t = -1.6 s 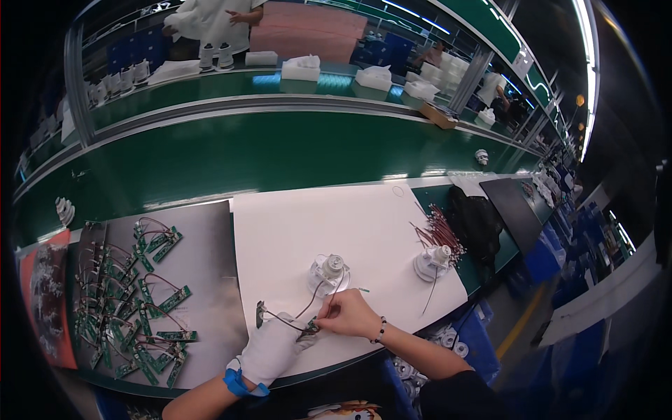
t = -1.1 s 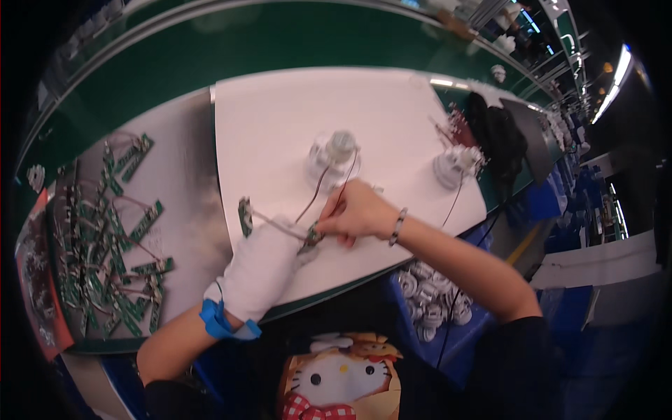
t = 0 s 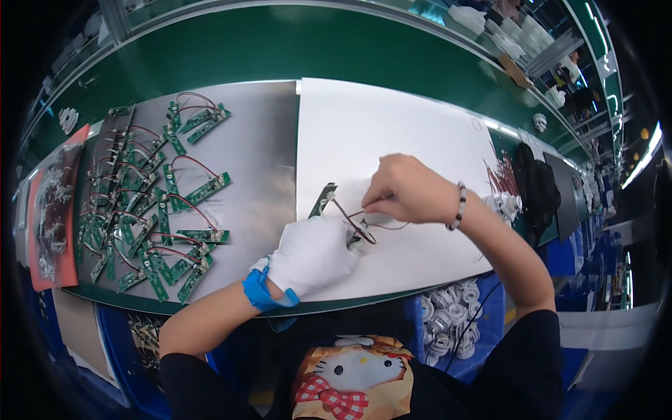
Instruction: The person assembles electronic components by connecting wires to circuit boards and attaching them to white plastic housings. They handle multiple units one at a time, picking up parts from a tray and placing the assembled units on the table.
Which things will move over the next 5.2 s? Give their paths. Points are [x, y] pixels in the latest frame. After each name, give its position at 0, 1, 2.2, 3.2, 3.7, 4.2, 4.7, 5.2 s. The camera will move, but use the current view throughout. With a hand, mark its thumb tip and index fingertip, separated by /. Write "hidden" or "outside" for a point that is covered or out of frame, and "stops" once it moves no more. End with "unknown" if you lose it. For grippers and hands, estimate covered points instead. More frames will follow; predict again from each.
green circuit board pair with wires: [341, 213] [305, 202] [266, 175] [290, 178] [294, 184] [294, 189] [286, 187] [283, 188]
left hand: [354, 250]/[344, 237] [335, 219]/[333, 219] [312, 188]/[319, 182] [318, 194]/[321, 192] [321, 198]/[328, 196] [328, 201]/[339, 199] [324, 199]/[336, 192] [324, 202]/[335, 190]
right hand: [373, 212]/[372, 210] [322, 179]/[317, 180] [345, 197]/[337, 192] [347, 198]/[342, 196] [360, 202]/[362, 202] [362, 203]/[366, 203] [364, 202]/[366, 201] [362, 206]/[364, 207]

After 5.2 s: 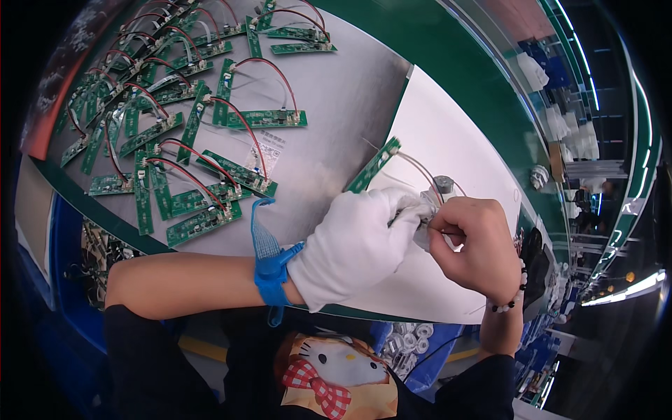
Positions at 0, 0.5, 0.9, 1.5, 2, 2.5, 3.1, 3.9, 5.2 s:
green circuit board pair with wires: [397, 181] [411, 169] [409, 169] [387, 182] [404, 172] [556, 62] [545, 114] stops
white plastic motor housing: [436, 208] [436, 208] [436, 208] [436, 208] [461, 219] [504, 48] outside stops
white plastic motor housing: [539, 176] [539, 176] [539, 176] [539, 176] [539, 176] [539, 176] [517, 195] [493, 214] [537, 264]
left hand: [412, 213]/[422, 204] [415, 206]/[419, 197] [416, 203]/[421, 195] [408, 211]/[417, 205] [411, 171]/[402, 167] [397, 173]/[373, 154] [376, 171]/[361, 157] [385, 173]/[372, 124] [469, 204]/[486, 208]
right hand: [438, 233]/[441, 236] [443, 221]/[448, 222] [442, 220]/[445, 220] [431, 224]/[431, 221] [410, 239]/[465, 186] [462, 65]/[479, 44] [503, 111]/[531, 119] [434, 221]/[433, 175] [478, 242]/[477, 235]

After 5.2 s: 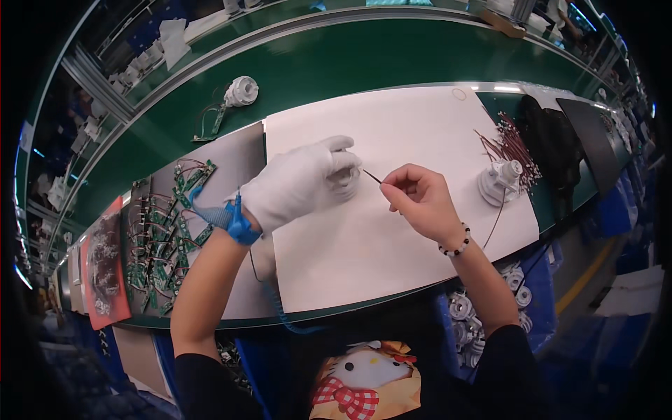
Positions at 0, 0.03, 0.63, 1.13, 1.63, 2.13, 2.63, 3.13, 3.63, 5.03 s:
white plastic motor housing: [342, 178] [343, 175] [340, 174] [338, 178] [338, 176] [340, 178] [411, 104] [438, 90] stops
red and black connector wire: [378, 181] [379, 180] [371, 192] [361, 195] [354, 184] [357, 187] [437, 150] [449, 119] stops
left hand: [329, 176]/[352, 161] [335, 176]/[352, 164] [320, 173]/[349, 162] [338, 152]/[319, 149] [329, 157]/[339, 151] [331, 156]/[342, 153] [334, 173]/[323, 137] [333, 176]/[326, 143] [322, 171]/[314, 137] [324, 180]/[320, 139]
right hand: [392, 186]/[387, 182] [389, 189]/[385, 185] [374, 195]/[370, 194] [364, 196]/[363, 198] [353, 187]/[353, 192] [350, 184]/[350, 193] [419, 110]/[413, 118] [435, 126]/[455, 112] [466, 310]/[490, 297] [476, 328]/[486, 310]

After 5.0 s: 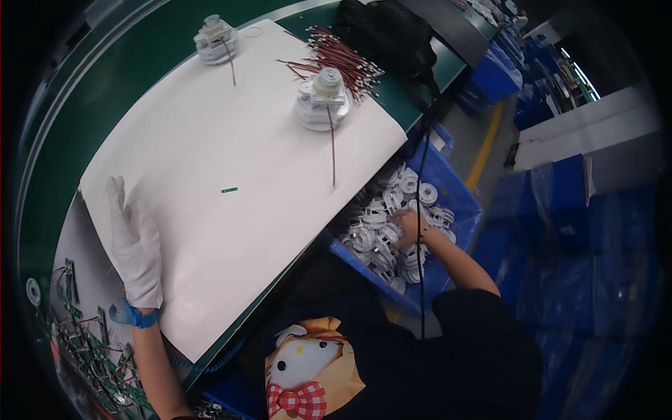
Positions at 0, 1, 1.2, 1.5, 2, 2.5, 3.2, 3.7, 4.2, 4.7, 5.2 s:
white plastic motor housing: hidden [164, 170] [176, 170] [211, 186] [212, 194] stops
white plastic motor housing: hidden [121, 200] [100, 216] [141, 241] [143, 249] stops
white plastic motor housing: hidden hidden hidden hidden hidden hidden [473, 185] [78, 282] [105, 217] [99, 227] [99, 227]
red and black connector wire: hidden hidden hidden hidden hidden hidden hidden hidden hidden [376, 42] [246, 303]
left hand: [142, 215]/[116, 178] [123, 199]/[122, 170] [106, 202]/[104, 183] [163, 233]/[135, 214] [94, 312]/[48, 284] [83, 332]/[61, 306] [155, 360]/[112, 279] [99, 261]/[48, 243] [112, 195]/[86, 203] [31, 246]/[40, 251] [230, 320]/[218, 306]
right hand: [397, 247]/[398, 225] [180, 207]/[158, 177] [206, 196]/[198, 165] [255, 215]/[250, 194] [392, 47]/[396, 36] [399, 239]/[418, 210] [497, 205]/[468, 170] [355, 88]/[344, 58] [365, 69]/[368, 57] [397, 48]/[398, 45] [264, 301]/[254, 300]

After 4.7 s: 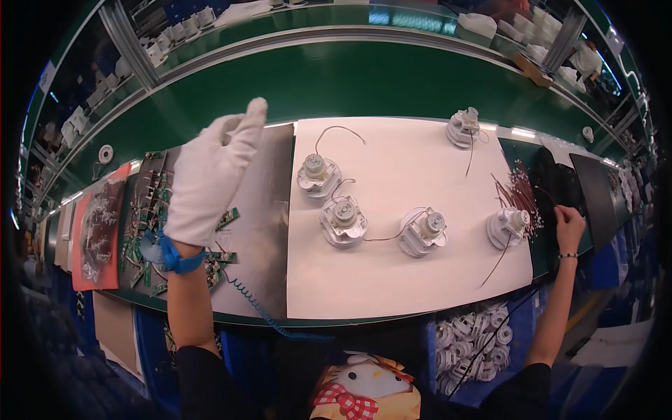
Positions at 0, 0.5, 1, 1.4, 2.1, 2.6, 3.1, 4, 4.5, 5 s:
white plastic motor housing: [422, 231] [422, 231] [422, 231] [427, 230] [436, 229] [450, 233] [450, 234] [443, 235] [450, 236] [450, 233]
red and black connector wire: [546, 195] [405, 312] [433, 302] [454, 304] [429, 263] [444, 255] [442, 253] [452, 249] [456, 251] [459, 244]
left hand: [257, 115]/[238, 124] [386, 315]/[387, 301] [421, 299]/[409, 299] [428, 226]/[426, 220] [428, 221]/[438, 217] [448, 231]/[464, 207] [444, 233]/[454, 220] [451, 234]/[445, 226] [456, 239]/[451, 232] [453, 238]/[450, 230]
right hand: [556, 208]/[558, 205] [409, 320]/[413, 314] [423, 313]/[429, 305] [448, 285]/[448, 279] [428, 268]/[422, 267] [440, 258]/[437, 259] [439, 259]/[438, 256] [450, 262]/[456, 252] [457, 264]/[460, 252] [461, 253]/[462, 245]

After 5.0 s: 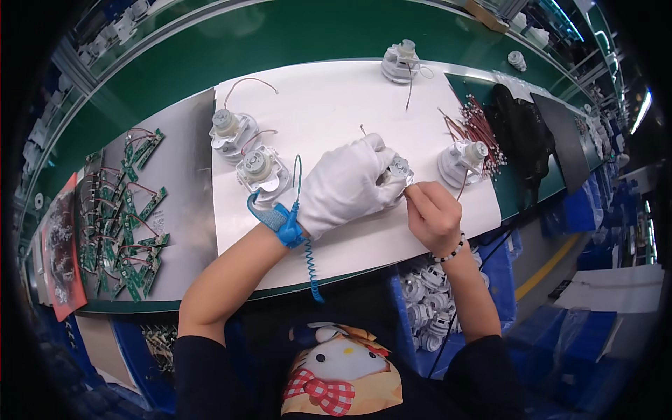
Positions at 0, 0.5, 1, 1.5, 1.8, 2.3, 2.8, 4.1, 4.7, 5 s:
white plastic motor housing: [262, 173] [262, 173] [262, 173] [262, 173] [262, 173] [273, 177] [283, 181] [278, 181] [282, 180] [283, 158]
red and black connector wire: [407, 187] [428, 209] stops
red and black connector wire: hidden hidden [523, 137] [329, 275] [324, 277] [320, 239] [309, 211] [300, 192] [301, 188] [317, 201]
left hand: [397, 179]/[393, 171] [312, 182]/[323, 123] [182, 198]/[180, 150] [307, 286]/[295, 249] [294, 288]/[292, 267] [260, 216]/[278, 184] [282, 157]/[269, 156] [287, 175]/[286, 166] [291, 174]/[295, 155] [293, 151]/[295, 138]
right hand: [411, 197]/[411, 186] [493, 153]/[496, 148] [524, 149]/[526, 151] [336, 278]/[339, 272] [331, 277]/[333, 273] [320, 247]/[315, 240] [312, 221]/[306, 216] [299, 195]/[295, 203] [299, 193]/[294, 192] [326, 218]/[325, 202]

